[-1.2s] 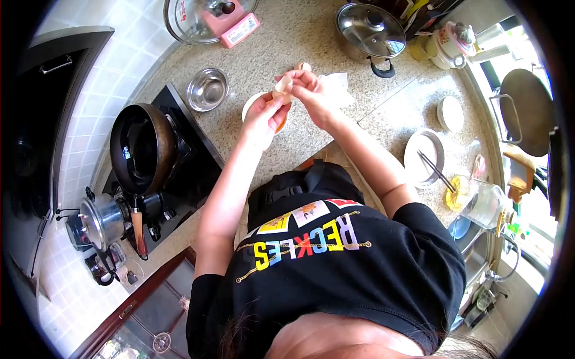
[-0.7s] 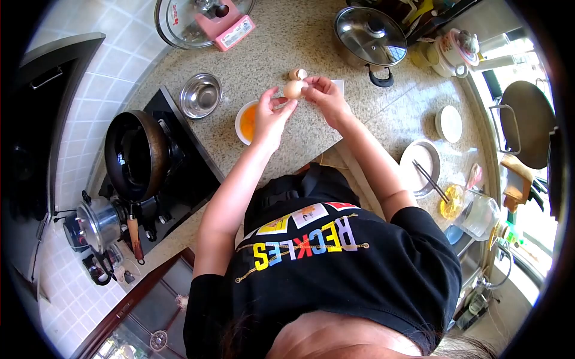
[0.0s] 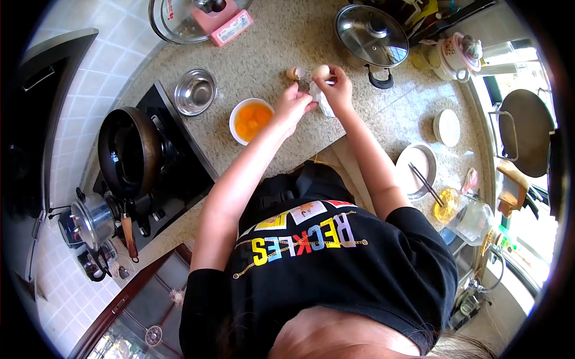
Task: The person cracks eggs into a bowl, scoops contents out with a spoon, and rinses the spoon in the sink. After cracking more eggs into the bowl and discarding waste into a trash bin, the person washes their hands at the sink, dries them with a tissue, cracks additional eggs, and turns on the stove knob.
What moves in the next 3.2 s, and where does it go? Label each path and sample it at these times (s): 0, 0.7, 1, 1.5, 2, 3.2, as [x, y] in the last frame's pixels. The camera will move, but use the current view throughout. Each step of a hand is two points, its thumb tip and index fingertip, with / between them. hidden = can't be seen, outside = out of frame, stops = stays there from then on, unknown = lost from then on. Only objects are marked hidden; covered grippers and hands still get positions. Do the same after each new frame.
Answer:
white paper tissue: [323, 101] [323, 101] [315, 112] [296, 163] [317, 134] [304, 127]
left hand: [309, 95]/[305, 86] [248, 161]/[254, 157] [284, 154]/[287, 147] [300, 148]/[301, 145] [285, 165]/[284, 150] [155, 218]/[154, 218]
right hand: [313, 79]/[323, 69] [320, 81]/[326, 68] [321, 117]/[319, 113] [304, 152]/[303, 151] [309, 131]/[310, 129] [284, 144]/[284, 141]

